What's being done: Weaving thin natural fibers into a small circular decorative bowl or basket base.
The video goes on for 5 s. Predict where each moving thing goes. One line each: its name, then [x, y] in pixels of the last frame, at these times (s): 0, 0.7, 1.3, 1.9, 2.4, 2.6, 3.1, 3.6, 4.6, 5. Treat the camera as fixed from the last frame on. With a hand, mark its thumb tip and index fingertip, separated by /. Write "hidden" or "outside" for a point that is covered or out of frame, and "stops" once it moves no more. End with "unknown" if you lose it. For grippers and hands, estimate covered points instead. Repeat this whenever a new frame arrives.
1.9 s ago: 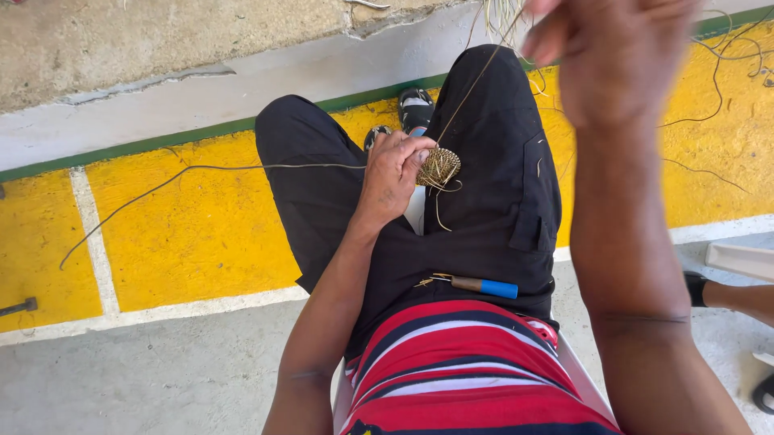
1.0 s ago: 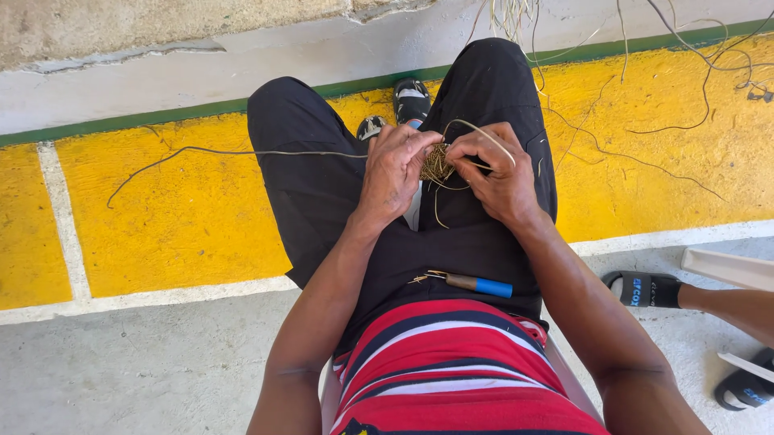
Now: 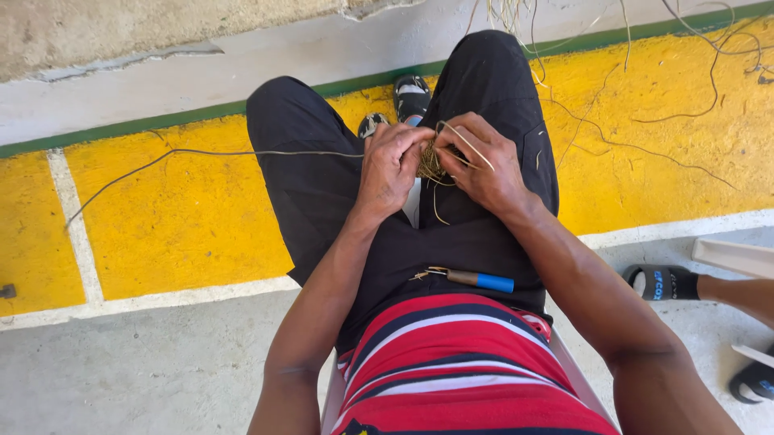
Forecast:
pale weaving fiber strand: [469, 144] [459, 199] [447, 195] [433, 116] [456, 85] [469, 66] [471, 99] [478, 102] [476, 104] [477, 109]
long dark fiber strand: [212, 152] [214, 146] [219, 159] [220, 155] [206, 156] [234, 159] [221, 151] [224, 154] stops
left hand: [420, 147]/[430, 134] [420, 154]/[435, 142] [424, 157]/[436, 146] [425, 154]/[439, 143] [421, 144]/[424, 135] [421, 149]/[432, 142] [424, 148]/[435, 134] [435, 156]/[434, 135] stops
right hand: [439, 153]/[441, 143] [441, 131]/[431, 123] [434, 80]/[429, 83] [420, 24]/[407, 38] unknown

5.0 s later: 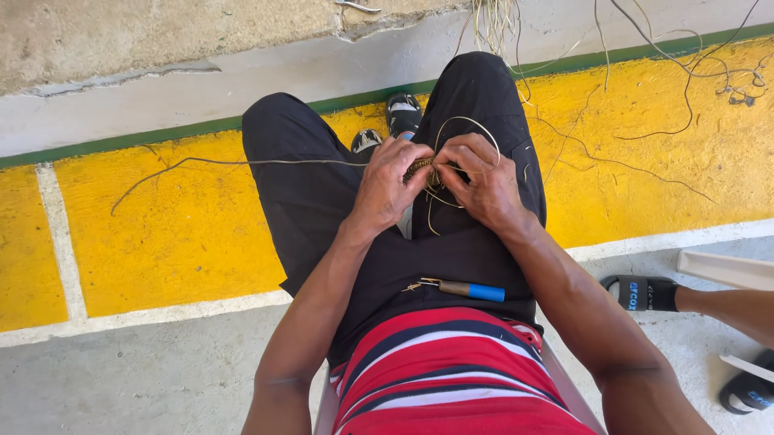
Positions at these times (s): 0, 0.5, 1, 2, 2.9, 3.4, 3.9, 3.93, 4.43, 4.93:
small woven fiber disc: [427, 170] [425, 169] [440, 177] [439, 181] [427, 190] [422, 184] [426, 185] [427, 184] [443, 178] [445, 172]
pale weaving fiber strand: [472, 121] [482, 146] [501, 210] [461, 194] [473, 213] [467, 214] [472, 214] [472, 215] [488, 168] [488, 163]
long dark fiber strand: [224, 162] [224, 159] [258, 168] [260, 159] [250, 171] [252, 181] [262, 165] [263, 165] [237, 154] [243, 154]
left hand: [430, 171]/[429, 153] [425, 169]/[428, 148] [436, 181]/[428, 166] [432, 181]/[426, 171] [418, 194]/[400, 183] [426, 192]/[402, 197] [435, 195]/[414, 195] [433, 194]/[413, 190] [435, 175]/[437, 165] [433, 163]/[436, 156]
right hand: [438, 167]/[442, 158] [438, 164]/[441, 155] [442, 167]/[431, 163] [445, 179]/[447, 170] [452, 195]/[442, 190] [453, 188]/[447, 180] [452, 186]/[447, 178] [453, 187]/[447, 179] [464, 158]/[463, 155] [463, 131]/[451, 125]

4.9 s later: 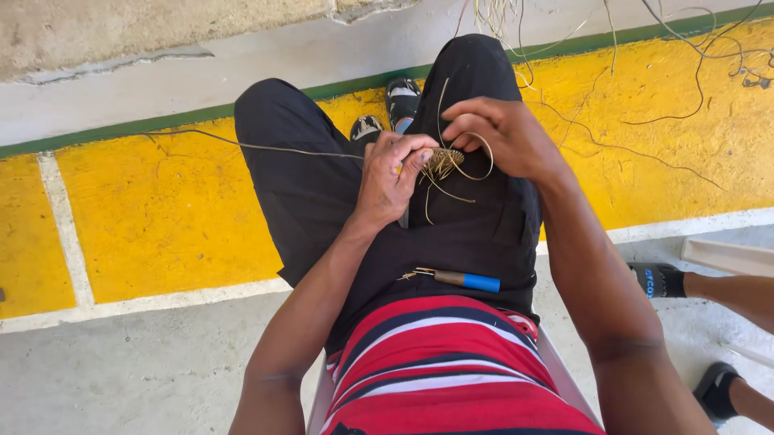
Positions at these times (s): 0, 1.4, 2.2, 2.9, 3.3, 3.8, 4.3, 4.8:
small woven fiber disc: [444, 161] [430, 157] [427, 158] [430, 169] [432, 166] [437, 164] [435, 164] [437, 173]
pale weaving fiber strand: [487, 151] hidden [463, 87] [480, 166] [466, 190] [478, 190] [449, 156] [436, 124]
long dark fiber strand: [236, 143] [202, 154] [204, 144] [221, 133] [209, 140] [202, 146] [207, 158] [205, 159]
left hand: [431, 151]/[434, 144] [421, 140]/[422, 139] [420, 142]/[422, 137] [424, 166]/[417, 159] [428, 160]/[423, 153] [427, 158]/[425, 152] [424, 151]/[426, 147] [418, 154]/[424, 149]

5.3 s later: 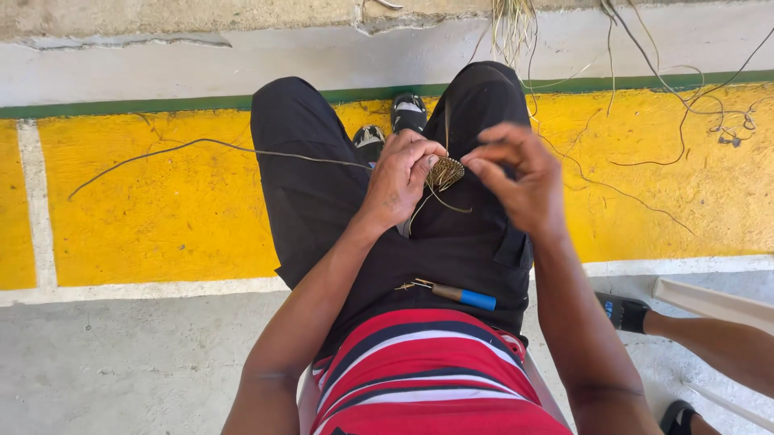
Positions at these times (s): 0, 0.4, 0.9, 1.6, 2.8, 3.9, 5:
pale weaving fiber strand: [447, 121] [482, 136] [480, 138] [462, 185] [501, 85] [484, 145] [457, 181]
long dark fiber strand: [218, 141] [213, 139] [215, 139] [224, 148] [228, 133] [234, 142] [253, 126]
right hand: [476, 167]/[485, 151] [450, 172]/[456, 165] [447, 170]/[458, 160] [467, 101]/[466, 104] [565, 58]/[551, 50] [457, 169]/[464, 160] [455, 178]/[459, 171]

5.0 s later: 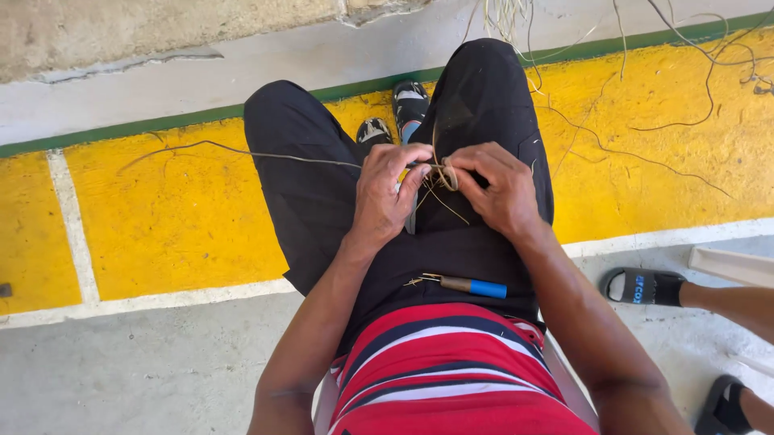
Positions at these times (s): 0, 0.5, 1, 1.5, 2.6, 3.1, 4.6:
pale weaving fiber strand: [449, 178] [460, 192] [467, 165] [466, 156] [463, 129] [473, 136] [471, 150]
long dark fiber strand: [236, 150] [215, 170] [262, 174] [248, 166] [239, 168] [235, 165] [242, 148]
left hand: [427, 169]/[428, 158] [425, 187]/[418, 173] [431, 181]/[427, 173] [433, 167]/[436, 160] [429, 162]/[440, 152] stops
right hand: [447, 175]/[450, 167] [452, 182]/[455, 175] [456, 183]/[457, 171] [444, 140]/[436, 139] [469, 188]/[473, 169] [460, 169]/[458, 161] [446, 170]/[449, 159]

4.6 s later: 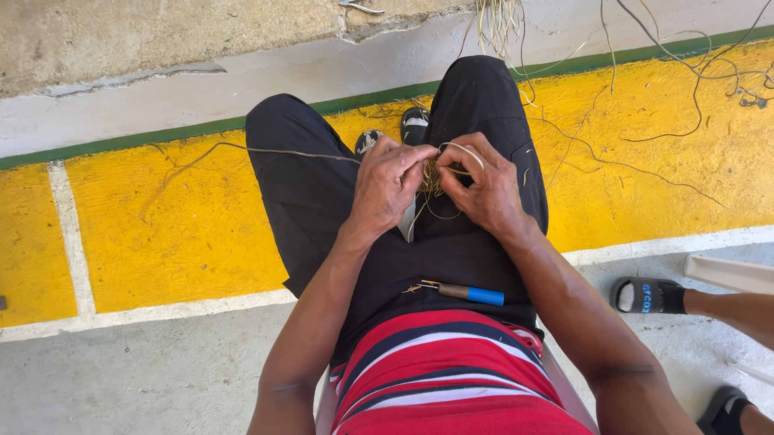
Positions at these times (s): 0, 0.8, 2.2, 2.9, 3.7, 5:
blue-handled awl: [468, 292] [468, 292] [468, 292] [468, 292] [468, 292] [458, 210]
pale weaving fiber strand: [466, 150] [466, 157] [455, 202] [440, 177] [468, 102] [468, 102]
long dark fiber strand: [242, 147] [240, 142] [245, 140] [241, 134] [249, 139] [273, 172]
left hand: [421, 163]/[433, 148] [423, 166]/[434, 152] [425, 170]/[442, 160] [426, 164]/[442, 154] [430, 169]/[432, 155] [439, 176]/[433, 171]
right hand: [441, 170]/[444, 159] [438, 171]/[442, 163] [441, 159]/[432, 155] [440, 97]/[431, 101] [491, 224]/[495, 214] [463, 206]/[447, 183]

